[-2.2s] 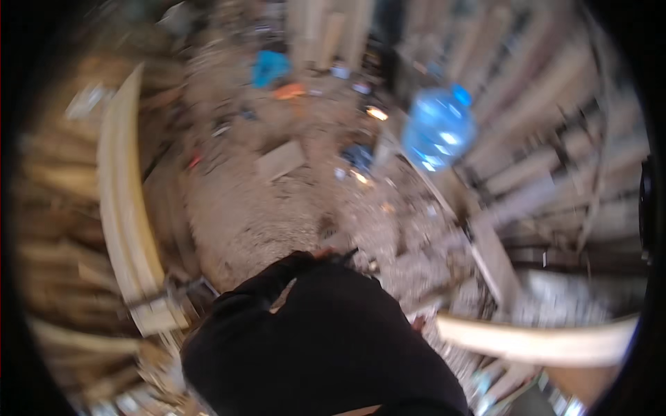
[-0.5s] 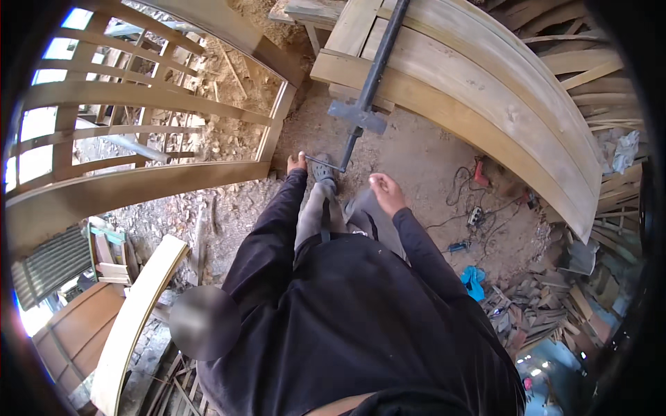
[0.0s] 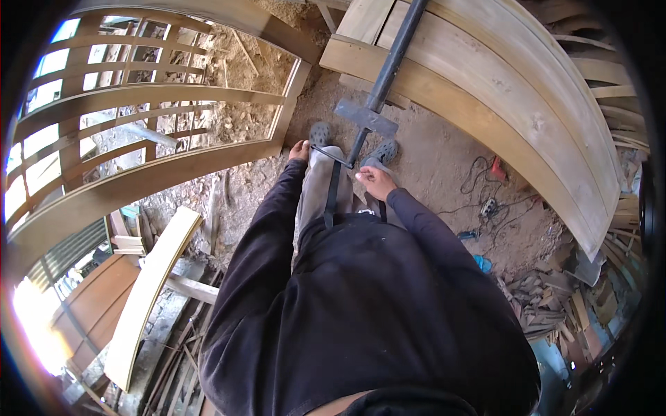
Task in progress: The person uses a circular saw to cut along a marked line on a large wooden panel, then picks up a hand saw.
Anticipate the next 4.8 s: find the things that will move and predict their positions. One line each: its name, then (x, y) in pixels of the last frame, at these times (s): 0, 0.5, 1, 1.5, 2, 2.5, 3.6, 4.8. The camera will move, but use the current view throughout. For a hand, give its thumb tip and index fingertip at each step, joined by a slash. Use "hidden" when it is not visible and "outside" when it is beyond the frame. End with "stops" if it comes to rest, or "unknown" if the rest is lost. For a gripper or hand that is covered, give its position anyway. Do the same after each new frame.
long metal bar clamp: (395, 57) (394, 64) (398, 74) (390, 72) (394, 73) (400, 57) (432, 34) (424, 47)
left hand: (307, 137)/(302, 137) (325, 145)/(324, 141) (326, 146)/(325, 142) (320, 136)/(322, 150) (346, 144)/(353, 164) (347, 137)/(357, 157) (370, 141)/(374, 155) (362, 144)/(381, 170)
right hand: (356, 174)/(359, 171) (340, 178)/(350, 177) (332, 187)/(332, 186) (351, 167)/(356, 168) (397, 182)/(392, 184) (376, 182)/(386, 187) (381, 180)/(394, 192) (358, 174)/(359, 178)

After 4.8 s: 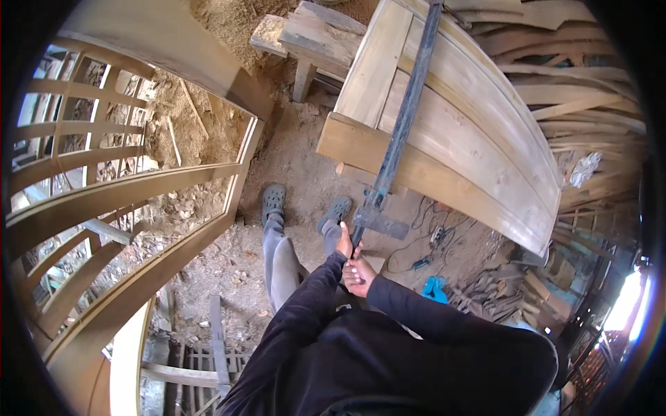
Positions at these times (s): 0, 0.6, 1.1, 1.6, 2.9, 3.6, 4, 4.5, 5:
long metal bar clamp: (405, 116) (376, 126) (389, 109) (390, 108) (374, 110) (374, 73) (365, 92) (392, 107) (388, 95)
left hand: (341, 223)/(359, 244) (368, 226)/(365, 192) (360, 222)/(381, 214) (358, 214)/(379, 209) (364, 228)/(380, 217) (359, 232)/(366, 218) (340, 232)/(354, 222) (363, 231)/(378, 219) (355, 225)/(374, 209)
right hand: (346, 258)/(350, 263) (317, 244)/(313, 243) (309, 240)/(304, 243) (296, 229)/(297, 230) (296, 234)/(282, 239) (279, 245)/(281, 246) (338, 265)/(338, 261) (356, 264)/(359, 269) (288, 240)/(284, 241)

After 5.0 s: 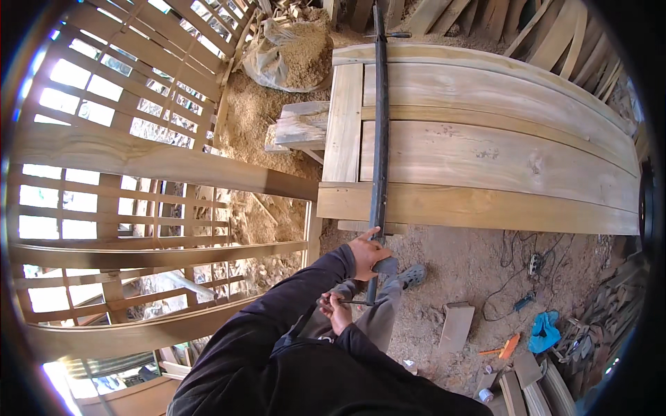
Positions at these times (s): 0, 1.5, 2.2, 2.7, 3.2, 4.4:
long metal bar clamp: (381, 146) (381, 161) (384, 165) (382, 147) (374, 142) (373, 139)
left hand: (373, 271)/(391, 254) (376, 267)/(395, 253) (385, 269)/(401, 259) (376, 264)/(392, 248) (373, 265)/(388, 250) (375, 216)/(366, 207)
right hand: (333, 293)/(330, 294) (341, 315)/(342, 296) (373, 304)/(383, 299) (333, 319)/(337, 294) (392, 330)/(389, 316) (419, 55)/(421, 58)

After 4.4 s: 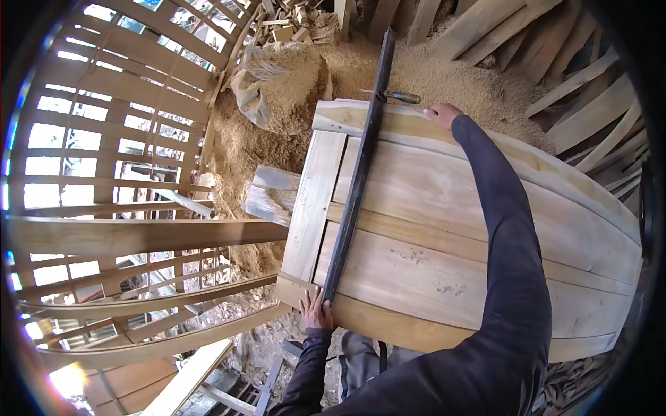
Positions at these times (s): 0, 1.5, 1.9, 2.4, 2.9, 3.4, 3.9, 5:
short wooden block: (366, 287) (366, 287) (366, 287) (366, 287) (362, 279) (341, 314) (270, 329) hidden
thin wooden strip: hidden (497, 324) (378, 362) (354, 284) (354, 269) (330, 297) (264, 320) hidden
left hand: (327, 299)/(322, 287) (342, 285)/(319, 265) (285, 380)/(275, 379) (407, 361)/(394, 361) (409, 364)/(402, 363) (404, 360)/(398, 358) (397, 360)/(394, 359) (342, 371)/(341, 370)
right hand: (425, 110)/(429, 111) (524, 356)/(538, 338) (411, 371)/(412, 361) (375, 289)/(374, 282) (371, 277)/(371, 266) (345, 313)/(349, 310) (267, 330)/(273, 328) (406, 360)/(408, 346)

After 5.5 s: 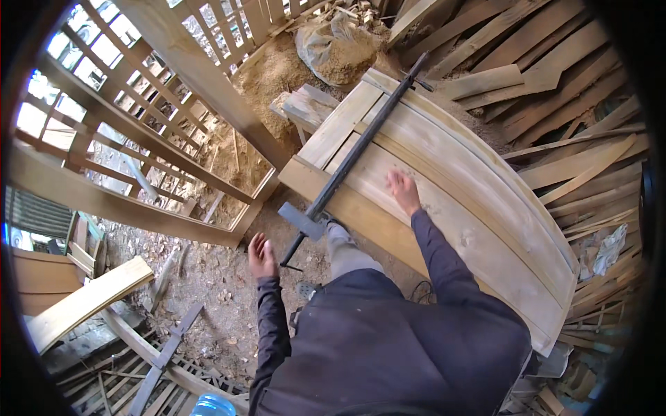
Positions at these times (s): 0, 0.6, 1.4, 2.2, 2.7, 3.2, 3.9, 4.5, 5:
long metal bar clamp: (354, 154) (366, 147) (354, 145) (247, 359) (264, 335) (279, 324) (284, 334) (252, 322) (256, 304)
left hand: (267, 240)/(259, 232) (327, 209)/(315, 204) (298, 236)/(295, 234) outside (274, 393)/(257, 375) (339, 379)/(322, 375) (367, 367)/(351, 358) (324, 336)/(318, 323) (316, 306)/(314, 295)
right hand: (390, 172)/(388, 174) (391, 93)/(401, 103) (392, 86)/(397, 98) (288, 207)/(290, 209) (259, 248)/(268, 244) (241, 301)/(253, 296) (235, 333)/(241, 323) (215, 329)/(214, 318) (230, 315)/(227, 305)

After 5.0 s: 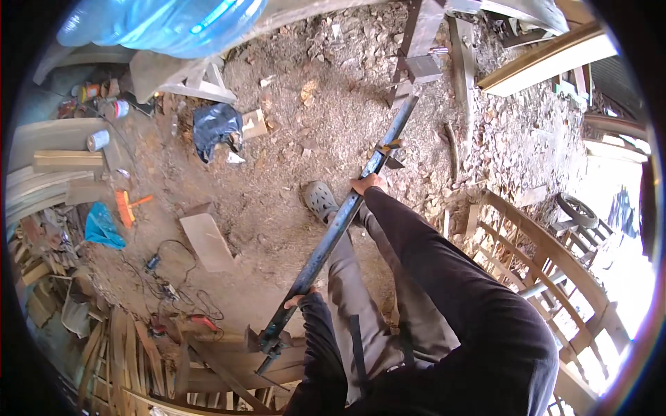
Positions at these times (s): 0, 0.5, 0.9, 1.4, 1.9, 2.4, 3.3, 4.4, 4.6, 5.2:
long metal bar clamp: (333, 234) (343, 233) (312, 270) (293, 274) (290, 277) (313, 264) (369, 252) (544, 208) (513, 199) (560, 240)
left hand: (280, 298)/(288, 286) (298, 274)/(303, 254) (291, 288)/(309, 272) (292, 289)/(301, 270) (287, 349)/(274, 322) (278, 343)/(269, 318) (340, 372)/(315, 332) (601, 223)/(611, 196) (523, 202)/(545, 179) (553, 282)/(598, 235)
right hand: (353, 180)/(367, 181) (379, 151)/(379, 148) (317, 214)/(315, 196) (311, 267)/(290, 261) (314, 262)/(297, 255) (334, 250)/(313, 234) (391, 237)/(369, 218) (503, 189)/(497, 162) (502, 191)/(497, 154) (543, 209)/(539, 177)

